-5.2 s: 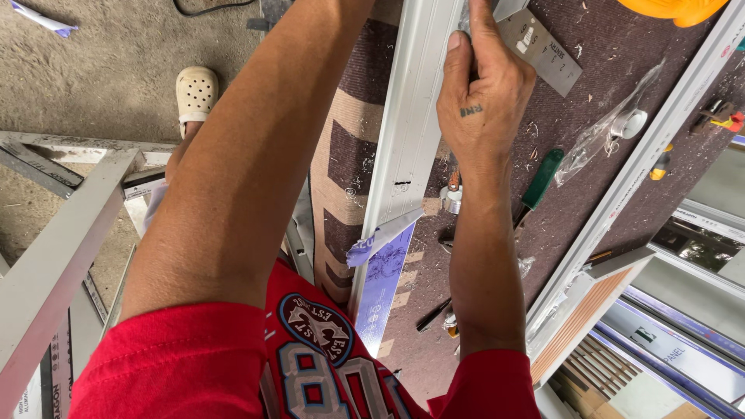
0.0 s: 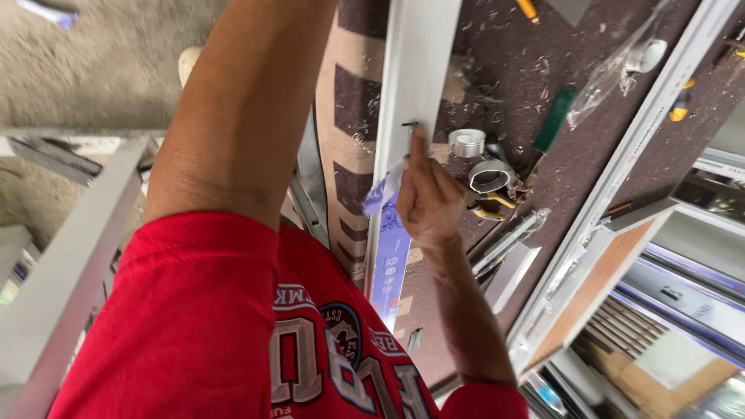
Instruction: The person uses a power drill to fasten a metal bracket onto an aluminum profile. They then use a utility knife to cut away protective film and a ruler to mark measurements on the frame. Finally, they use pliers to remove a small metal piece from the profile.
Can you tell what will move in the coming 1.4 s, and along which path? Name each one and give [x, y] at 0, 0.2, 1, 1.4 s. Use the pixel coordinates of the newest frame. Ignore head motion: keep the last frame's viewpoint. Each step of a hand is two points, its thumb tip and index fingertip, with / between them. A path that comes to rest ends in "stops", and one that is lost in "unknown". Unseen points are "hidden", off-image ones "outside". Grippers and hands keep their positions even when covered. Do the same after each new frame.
flat metal file: [416, 139] [502, 132] [484, 266] [518, 279]
right hand: [418, 156]/[428, 124] [491, 153]/[525, 125] [464, 291]/[462, 296] [475, 292]/[491, 279]

